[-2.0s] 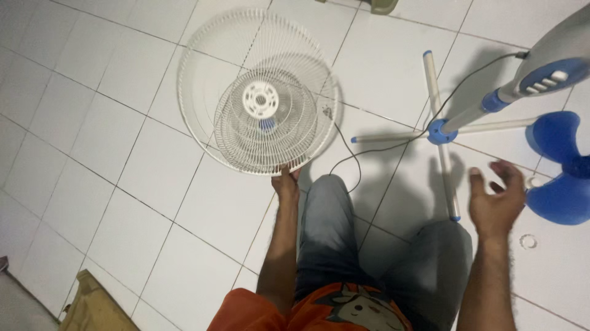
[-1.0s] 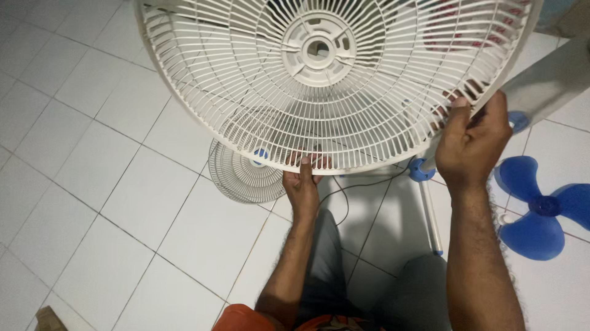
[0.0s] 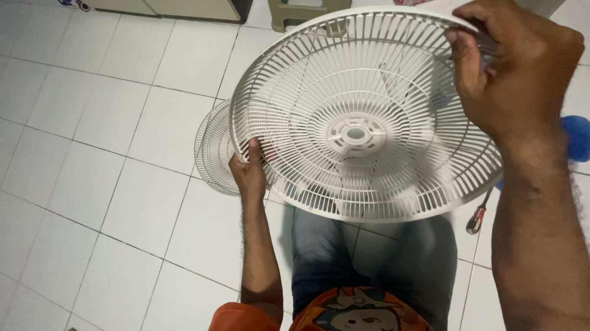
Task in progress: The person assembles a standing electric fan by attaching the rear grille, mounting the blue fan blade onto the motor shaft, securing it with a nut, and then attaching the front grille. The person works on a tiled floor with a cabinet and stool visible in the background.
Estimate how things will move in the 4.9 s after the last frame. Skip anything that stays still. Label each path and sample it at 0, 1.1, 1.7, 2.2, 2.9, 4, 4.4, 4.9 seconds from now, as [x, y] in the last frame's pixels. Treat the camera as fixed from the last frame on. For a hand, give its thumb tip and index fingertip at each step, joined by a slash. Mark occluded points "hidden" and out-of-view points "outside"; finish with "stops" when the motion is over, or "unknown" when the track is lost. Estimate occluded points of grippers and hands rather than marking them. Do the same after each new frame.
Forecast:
white plastic rear fan grille: [356, 131] [342, 114] [416, 116] [490, 43] outside outside outside outside
left hand: [253, 138]/[260, 139] [248, 150]/[251, 145] [282, 47]/[289, 4] [285, 76]/[202, 22] [305, 16]/outside outside outside outside
right hand: [455, 38]/[465, 27] [495, 154]/[508, 146] outside outside outside outside outside outside

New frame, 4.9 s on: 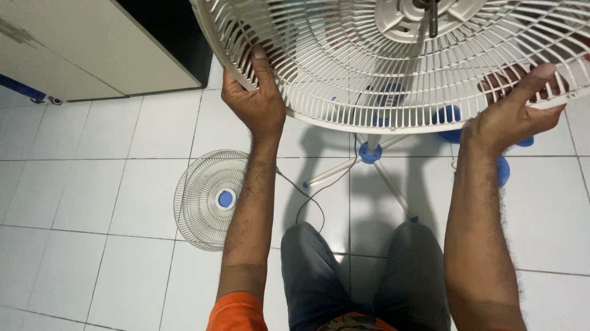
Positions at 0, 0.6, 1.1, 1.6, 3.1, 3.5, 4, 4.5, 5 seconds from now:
white plastic rear fan grille: [428, 15] [430, 11] [427, 17] [429, 24] [380, 30] outside outside outside outside
white plastic locking nut: [488, 208] [488, 208] [488, 208] [488, 208] [488, 208] [495, 206] [505, 203] [428, 63] outside
left hand: [259, 53]/[260, 46] [258, 47]/[258, 42] [262, 51]/[261, 44] [264, 50]/[209, 36] [405, 14]/outside [417, 13]/outside [420, 14]/outside outside outside
right hand: [541, 75]/[554, 60] [544, 75]/[555, 60] [545, 69]/[563, 55] [541, 71]/[548, 58] [500, 228]/[513, 222] [471, 215]/[485, 215] [496, 198]/[515, 199] [401, 77]/[464, 44] [395, 22]/outside

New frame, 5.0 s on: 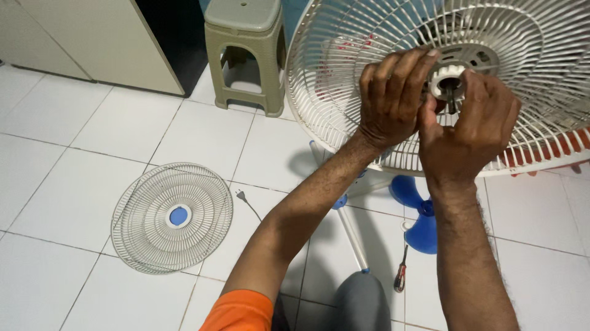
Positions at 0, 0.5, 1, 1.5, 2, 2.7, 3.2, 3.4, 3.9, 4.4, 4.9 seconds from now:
white plastic rear fan grille: [452, 74] [453, 74] [454, 72] [455, 69] [456, 74] [462, 72] [462, 72] [460, 71] [460, 71] [459, 71] [462, 67]
white plastic locking nut: [449, 82] [450, 81] [456, 78] [455, 76] [455, 81] [458, 78] stops
left hand: [434, 82]/[430, 50] [432, 80]/[434, 50] [452, 99]/[438, 51] [435, 79]/[436, 51] [447, 92]/[440, 54] [450, 91]/[439, 56] [448, 87]/[438, 56] [448, 87]/[436, 55] [450, 93]/[438, 57] [457, 98]/[438, 58] [457, 94]/[439, 52]
right hand: [439, 98]/[465, 77] [444, 102]/[466, 76] [445, 91]/[475, 88] [440, 87]/[471, 79] [441, 93]/[468, 71] [436, 91]/[473, 90] [448, 91]/[475, 81] [446, 94]/[471, 94] [447, 111]/[474, 85] [445, 119]/[476, 100] [436, 114]/[474, 96]

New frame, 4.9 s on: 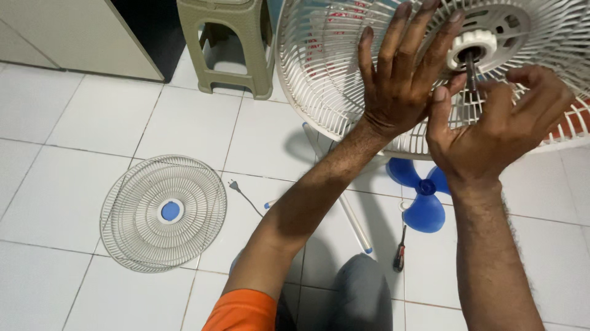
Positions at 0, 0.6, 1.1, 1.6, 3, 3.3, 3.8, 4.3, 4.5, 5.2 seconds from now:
white plastic rear fan grille: [475, 37] [478, 40] [486, 30] [480, 35] [480, 40] [481, 42] [481, 44] [475, 43] [481, 45] [483, 47]
white plastic locking nut: [472, 49] [462, 49] [461, 43] [454, 47] [452, 50] [461, 56] [459, 55] [452, 52] [455, 54] [460, 54]
left hand: [467, 69]/[449, 20] [466, 63]/[451, 16] [463, 51]/[460, 4] [451, 53]/[456, 10] [441, 56]/[452, 11] [442, 56]/[451, 10] [447, 64]/[452, 15] [445, 64]/[444, 16] [448, 63]/[446, 15] [451, 71]/[447, 19]
right hand: [445, 94]/[487, 71] [462, 81]/[499, 35] [468, 62]/[508, 28] [456, 66]/[495, 41] [455, 60]/[490, 33] [449, 60]/[499, 41] [461, 68]/[500, 44] [468, 55]/[491, 37] [461, 64]/[495, 48] [468, 60]/[504, 38]

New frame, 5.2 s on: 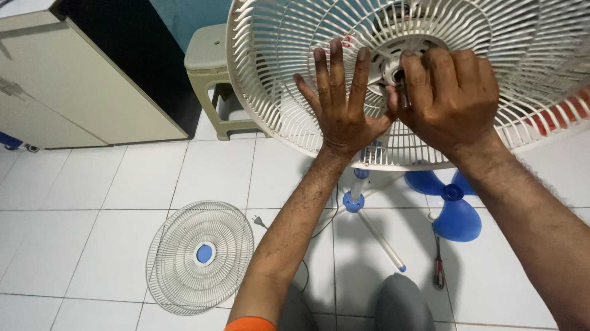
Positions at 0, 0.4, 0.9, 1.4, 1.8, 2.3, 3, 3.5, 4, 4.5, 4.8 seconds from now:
white plastic rear fan grille: [407, 63] [406, 60] [403, 60] [400, 59] [402, 61] [401, 96] [427, 61] [413, 49] [374, 119] stops
white plastic locking nut: [395, 70] [394, 69] [392, 68] [390, 68] [393, 69] [396, 89] [409, 63] stops
blue three-wing fan blade: [452, 192] [452, 192] [452, 192] [452, 192] [452, 192] [452, 192] [473, 183] [467, 189] [501, 210] [523, 267] [504, 263]
left hand: [391, 86]/[363, 50] [389, 85]/[362, 49] [388, 84]/[361, 49] [384, 80]/[357, 48] [387, 82]/[360, 50] [394, 98]/[360, 66] [417, 98]/[379, 62] [411, 93]/[367, 46] [409, 106]/[363, 62] [439, 225]/[420, 199] [465, 252]/[461, 225]
right hand: [391, 79]/[417, 53] [391, 79]/[417, 54] [396, 77]/[415, 55] [390, 78]/[412, 57] [396, 83]/[415, 57] [418, 117]/[430, 87] [472, 224]/[481, 223] [470, 233]/[475, 243] [544, 253]/[546, 253] [555, 295]/[543, 277] [498, 263]/[491, 257]

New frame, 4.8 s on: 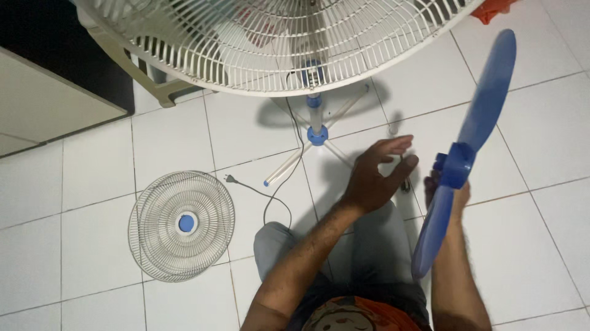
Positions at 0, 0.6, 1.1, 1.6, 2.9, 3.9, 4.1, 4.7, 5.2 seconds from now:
white plastic rear fan grille: [300, 20] [300, 20] [300, 20] [300, 20] [300, 20] [300, 20] outside outside outside
blue three-wing fan blade: [455, 165] [436, 166] [431, 166] [424, 166] [409, 127] [329, 22] [327, 15] [321, 14] [314, 6]
left hand: [413, 163]/[408, 137] [420, 180]/[419, 152] [412, 180]/[423, 153] [405, 179]/[416, 153] [310, 107]/[293, 78] [170, 14]/outside [170, 12]/outside [169, 20]/[171, 22] [174, 26]/[170, 25]
right hand: [450, 168]/[444, 163] [410, 151]/[405, 147] [455, 193]/[448, 166] [440, 197]/[433, 150] [409, 159]/[439, 116] [307, 57]/[368, 9] [303, 53]/[362, 2] [299, 54]/[353, 3] [296, 49]/outside

